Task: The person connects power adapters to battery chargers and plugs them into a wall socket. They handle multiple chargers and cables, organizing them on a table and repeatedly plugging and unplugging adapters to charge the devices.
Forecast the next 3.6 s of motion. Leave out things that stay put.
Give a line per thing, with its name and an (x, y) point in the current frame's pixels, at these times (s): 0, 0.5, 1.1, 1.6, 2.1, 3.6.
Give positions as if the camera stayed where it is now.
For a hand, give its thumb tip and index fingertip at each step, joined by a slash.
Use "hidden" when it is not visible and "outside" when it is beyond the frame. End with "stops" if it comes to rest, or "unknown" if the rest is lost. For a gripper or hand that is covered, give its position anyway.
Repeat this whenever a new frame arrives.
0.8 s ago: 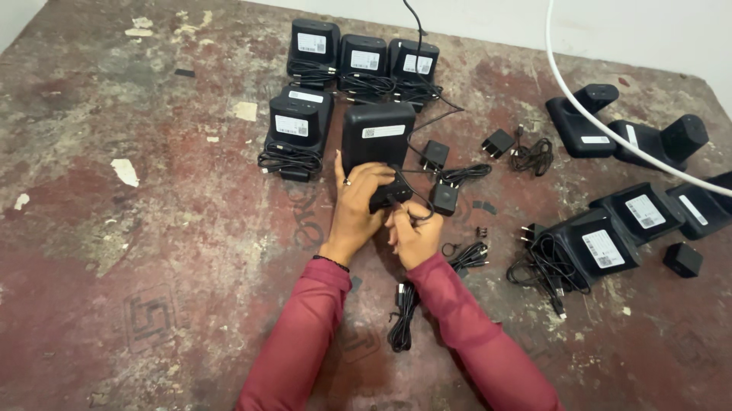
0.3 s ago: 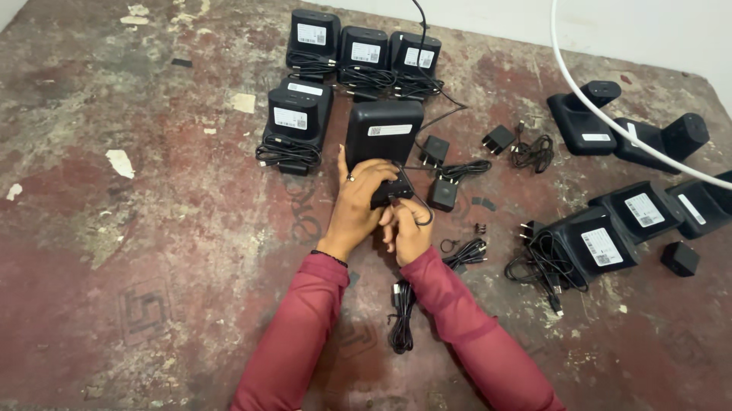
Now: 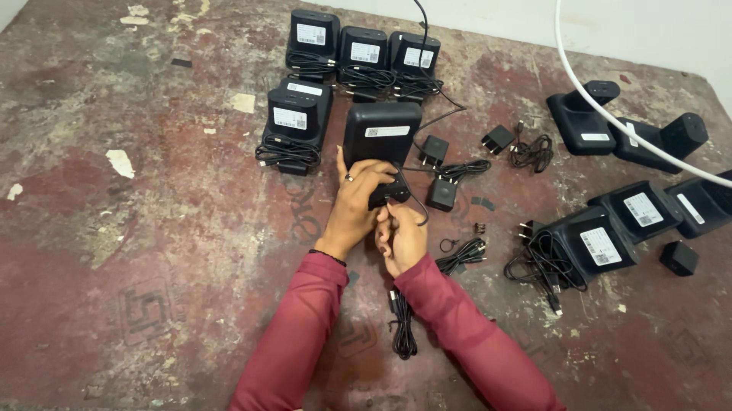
black battery charger dock with white label: (381, 148) (379, 149) (369, 142) (384, 153) (390, 157) (416, 143)
long thin black power cable: (423, 208) (426, 203) (412, 153) (396, 130) (394, 134) (389, 122)
left hand: (386, 201)/(389, 183) (390, 201)/(391, 184) (383, 193)/(380, 168) (386, 202)/(386, 178) (378, 198)/(383, 167) (379, 179)/(371, 146)
right hand: (394, 204)/(383, 219) (394, 199)/(389, 212) (413, 202)/(425, 171) (398, 210)/(429, 144) (391, 207)/(422, 144) (452, 179)/(461, 146)

